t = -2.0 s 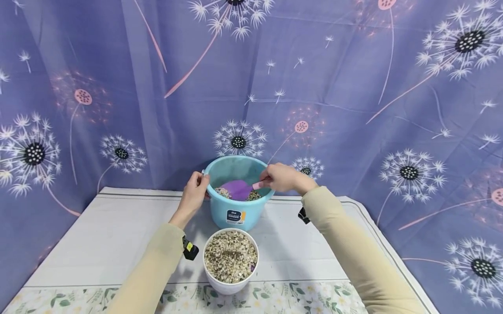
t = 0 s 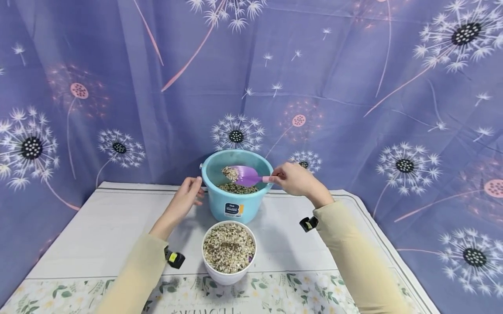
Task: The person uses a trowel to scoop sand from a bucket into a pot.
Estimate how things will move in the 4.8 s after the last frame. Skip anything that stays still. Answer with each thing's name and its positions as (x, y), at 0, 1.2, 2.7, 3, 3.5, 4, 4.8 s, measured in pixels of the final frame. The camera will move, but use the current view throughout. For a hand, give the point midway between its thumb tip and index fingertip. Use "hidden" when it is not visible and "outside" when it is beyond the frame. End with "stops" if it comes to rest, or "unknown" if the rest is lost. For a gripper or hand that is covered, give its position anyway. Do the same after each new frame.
purple trowel with pink handle: (251, 177) (260, 227) (268, 231) (265, 230) (260, 224) (256, 219) (267, 204)
left hand: (204, 181) (220, 242) stops
right hand: (270, 182) (282, 234) (288, 236) (295, 233) (291, 227) (285, 222) (298, 213)

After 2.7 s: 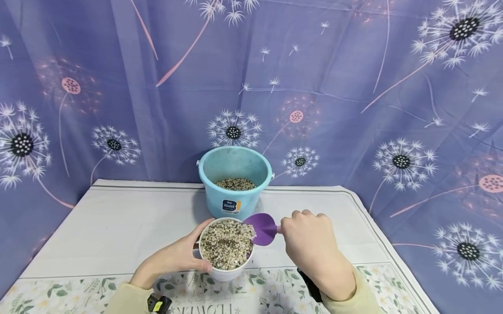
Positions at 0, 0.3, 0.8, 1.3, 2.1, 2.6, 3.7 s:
purple trowel with pink handle: (266, 229) (263, 227) (257, 221) (254, 217) (264, 201) (263, 187) (238, 170)
right hand: (286, 233) (293, 230) (289, 224) (282, 219) (296, 210) (290, 192) (256, 170)

